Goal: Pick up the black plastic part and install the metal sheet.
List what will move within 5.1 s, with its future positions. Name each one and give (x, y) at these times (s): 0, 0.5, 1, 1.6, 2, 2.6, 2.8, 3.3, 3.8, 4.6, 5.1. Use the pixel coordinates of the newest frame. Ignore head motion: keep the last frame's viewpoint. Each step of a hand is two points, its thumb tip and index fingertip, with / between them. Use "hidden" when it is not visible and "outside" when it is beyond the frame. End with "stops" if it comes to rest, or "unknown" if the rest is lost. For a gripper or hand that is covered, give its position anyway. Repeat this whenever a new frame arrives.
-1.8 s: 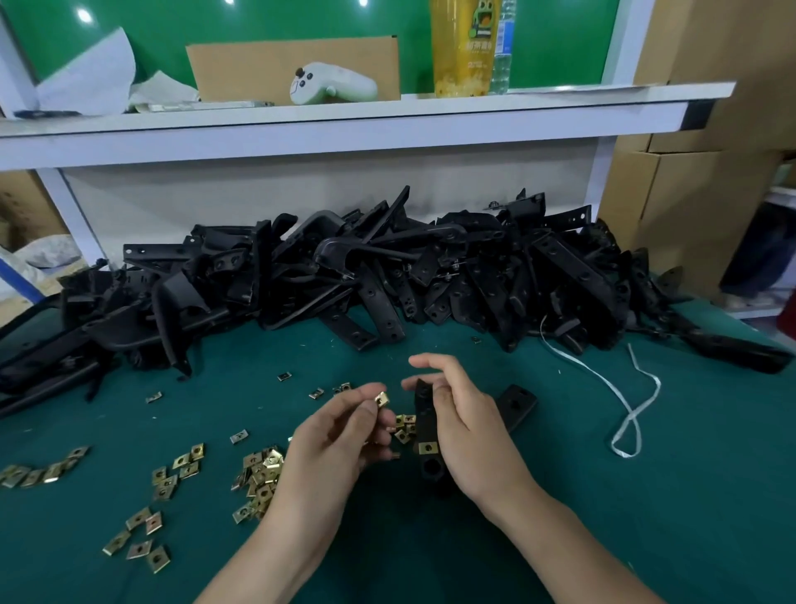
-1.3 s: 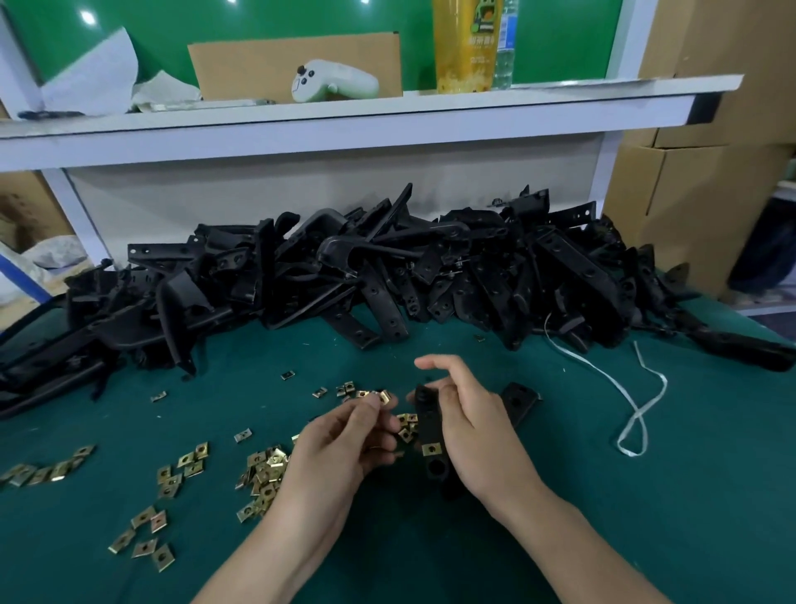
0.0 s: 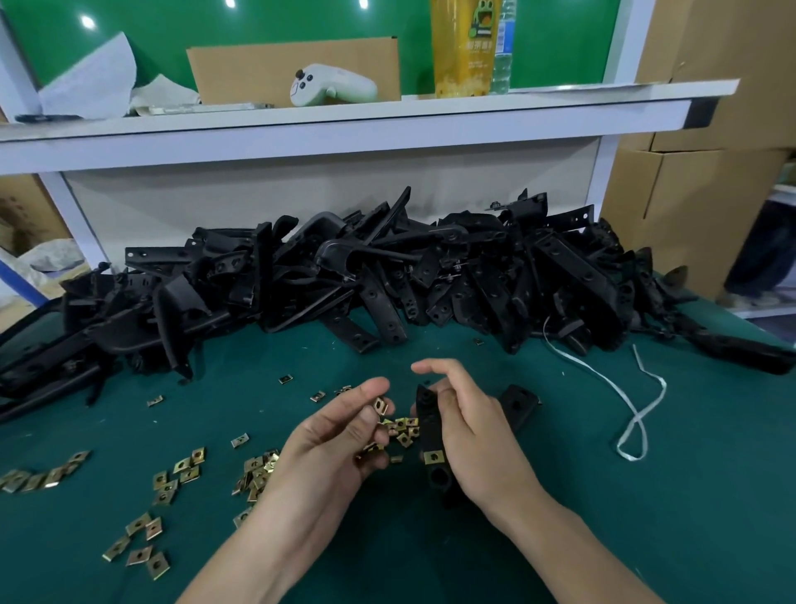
black plastic bracket: (433, 438) (434, 443) (431, 442) (426, 438) (424, 444) (427, 440) (436, 431) (418, 420) (405, 441) (371, 384) (375, 337)
brass sheet-metal clip: (381, 406) (410, 424) (413, 421) (417, 414) (414, 419) (426, 415) (435, 408) (419, 383) (406, 386) (393, 373) (371, 414)
left hand: (376, 418)/(393, 385) (403, 431)/(415, 407) (404, 431)/(415, 413) (403, 428)/(422, 434) (400, 437)/(422, 428) (375, 434)/(361, 409) (380, 437)/(362, 414) (392, 438)/(385, 405) (359, 424)/(366, 396) (341, 404)/(344, 371) (323, 413)/(322, 380)
right hand: (443, 386)/(409, 368) (442, 387)/(408, 369) (441, 388)/(410, 367) (439, 395)/(407, 354) (437, 395)/(403, 356) (441, 392)/(409, 350) (453, 388)/(422, 346) (455, 372)/(429, 328) (396, 399)/(393, 373) (385, 391)/(384, 362) (379, 419)/(358, 414)

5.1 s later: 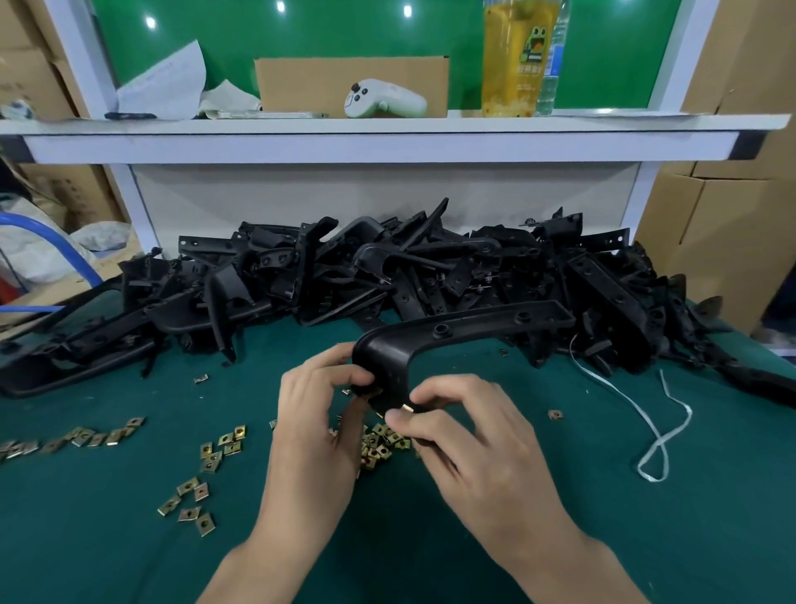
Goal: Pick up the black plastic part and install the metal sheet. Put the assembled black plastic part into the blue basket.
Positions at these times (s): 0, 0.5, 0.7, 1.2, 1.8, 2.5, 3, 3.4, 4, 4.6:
black plastic bracket: (417, 339) (470, 421) (597, 483) hidden hidden hidden hidden hidden hidden hidden
black plastic bracket: (522, 296) (522, 296) (522, 296) (522, 296) (522, 296) (519, 314) (464, 396) (510, 359) (495, 403) (483, 410)
brass sheet-metal clip: (408, 408) (484, 368) (600, 395) hidden hidden hidden hidden hidden hidden hidden
brass sheet-metal clip: hidden hidden hidden hidden hidden hidden hidden (371, 396) (396, 403) (405, 411)
left hand: (361, 404)/(368, 373) (425, 412)/(432, 363) (561, 454)/(523, 403) unknown
right hand: (416, 414)/(399, 407) (484, 373)/(491, 337) (602, 384)/(589, 354) unknown

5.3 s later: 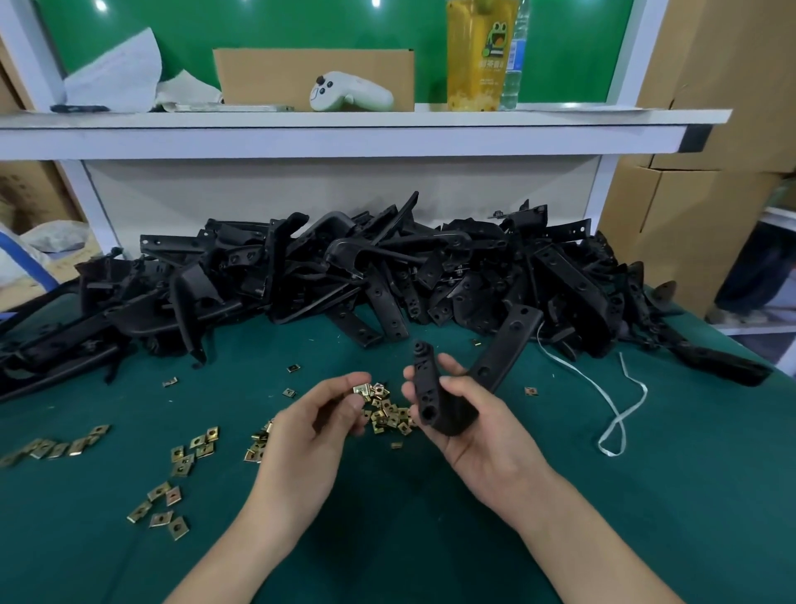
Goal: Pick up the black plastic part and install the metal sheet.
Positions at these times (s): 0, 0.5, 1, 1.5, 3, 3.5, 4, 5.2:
black plastic bracket: (473, 386) (473, 386) (472, 384) (469, 385) (463, 391) (454, 395) (454, 392) (461, 392)
brass sheet-metal clip: (362, 391) (336, 386) (343, 390) (344, 396) (378, 393) (392, 407) stops
left hand: (355, 396)/(370, 379) (333, 385)/(363, 390) (341, 392)/(359, 381) (344, 395)/(359, 383) (365, 402)/(376, 390) (382, 408)/(391, 398) (383, 408)/(392, 401) (392, 412)/(397, 400)
right hand: (436, 383)/(426, 354) (440, 382)/(426, 354) (436, 380)/(427, 352) (435, 381)/(424, 351) (427, 384)/(423, 359) (417, 391)/(410, 366) (419, 391)/(411, 365) (427, 388)/(426, 364)

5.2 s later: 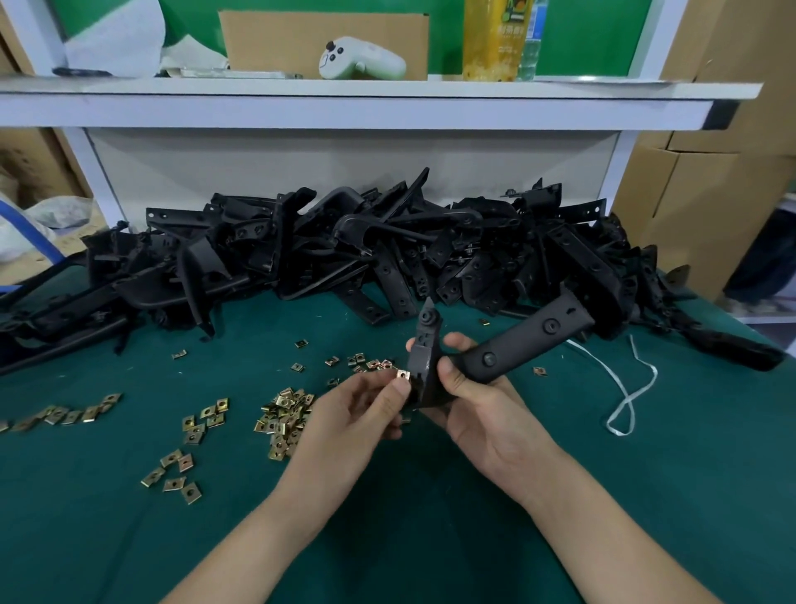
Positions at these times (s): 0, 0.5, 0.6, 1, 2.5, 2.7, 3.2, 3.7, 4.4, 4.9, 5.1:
brass sheet-metal clip: (403, 375) (394, 386) (394, 386) (396, 388) (420, 375) stops
brass sheet-metal clip: hidden hidden hidden hidden hidden (352, 356) (351, 353) (347, 353) (344, 347) (368, 363) (384, 379)
left hand: (403, 386)/(406, 375) (421, 400)/(400, 397) (419, 399)/(399, 400) (417, 402)/(398, 407) (336, 355)/(346, 351) (336, 357)/(355, 349) (338, 353)/(355, 352) (335, 345)/(350, 345) (341, 348)/(351, 339) (362, 371)/(376, 345) (378, 386)/(394, 352)
right hand: (437, 363)/(437, 339) (425, 371)/(429, 352) (424, 371)/(430, 351) (420, 374)/(426, 355) (440, 363)/(441, 338) stops

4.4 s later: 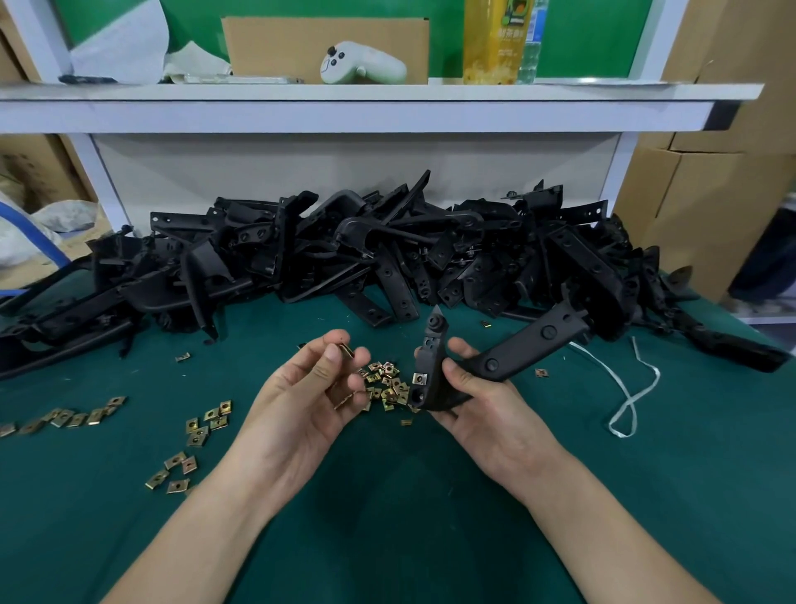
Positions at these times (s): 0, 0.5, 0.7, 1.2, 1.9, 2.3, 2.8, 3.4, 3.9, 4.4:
black plastic bracket: (478, 370) (478, 369) (478, 370) (476, 369) (451, 382) (451, 382) (450, 383) (445, 383) (443, 386) (452, 376)
brass sheet-metal clip: (419, 379) (419, 378) (419, 380) (418, 379) (404, 412) (404, 413) (401, 416) hidden hidden hidden
brass sheet-metal clip: (346, 350) (370, 366) (386, 381) (388, 371) (380, 371) (381, 371) (386, 372) (378, 376) (386, 379) (405, 357)
left hand: (343, 350)/(353, 342) (364, 373)/(378, 347) (380, 389)/(395, 355) (381, 375)/(389, 370) (379, 378)/(381, 363) (380, 379)/(385, 364) (378, 383)/(384, 357) (406, 381)/(417, 393) (411, 384)/(422, 393) (418, 383)/(434, 382)
right hand: (440, 366)/(440, 340) (441, 366)/(441, 339) (441, 366)/(441, 339) (440, 366)/(440, 340) (420, 380)/(410, 355) (420, 381)/(411, 356) (418, 381)/(411, 355) (412, 379)/(407, 363) (412, 383)/(406, 366) (423, 376)/(416, 350)

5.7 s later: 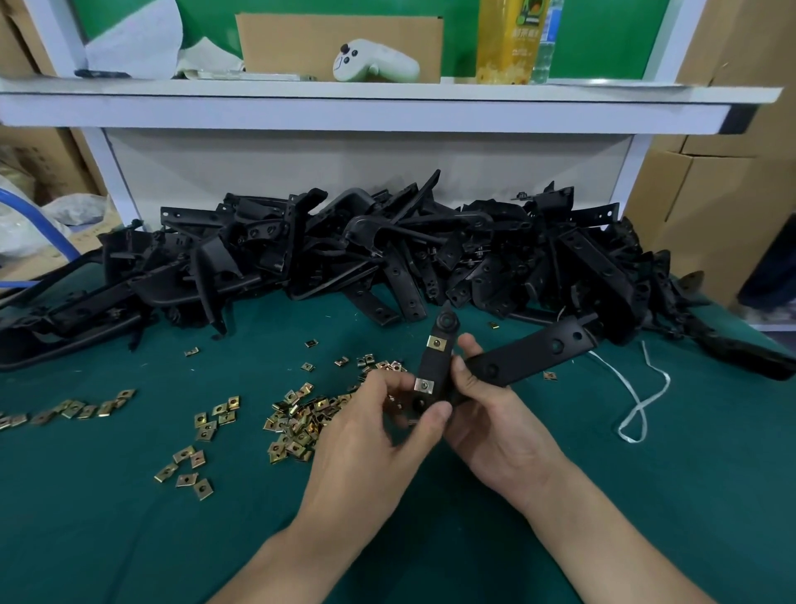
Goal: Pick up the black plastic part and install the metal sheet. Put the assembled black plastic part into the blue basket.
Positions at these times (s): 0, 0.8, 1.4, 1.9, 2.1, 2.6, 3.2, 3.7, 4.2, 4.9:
black plastic bracket: (475, 375) (469, 376) (498, 402) hidden hidden hidden hidden hidden hidden hidden
black plastic bracket: (403, 284) (403, 284) (403, 284) (403, 284) (403, 284) (403, 284) (403, 284) (403, 284) (405, 286) (431, 301)
brass sheet-metal clip: (437, 342) (428, 342) (452, 354) hidden hidden hidden hidden hidden hidden hidden
heap of brass clips: (302, 421) (302, 421) (302, 421) (302, 421) (302, 421) (302, 421) (374, 384) (378, 390) (394, 406) (394, 406)
left hand: (449, 408)/(422, 392) (435, 404)/(408, 394) (453, 407)/(444, 396) outside outside (402, 463)/(323, 410) (394, 389)/(374, 345) (390, 405)/(382, 376) (379, 365)/(363, 378) (373, 378)/(380, 357)
right hand: (450, 361)/(455, 339) (438, 363)/(420, 342) (455, 407)/(434, 404) unknown

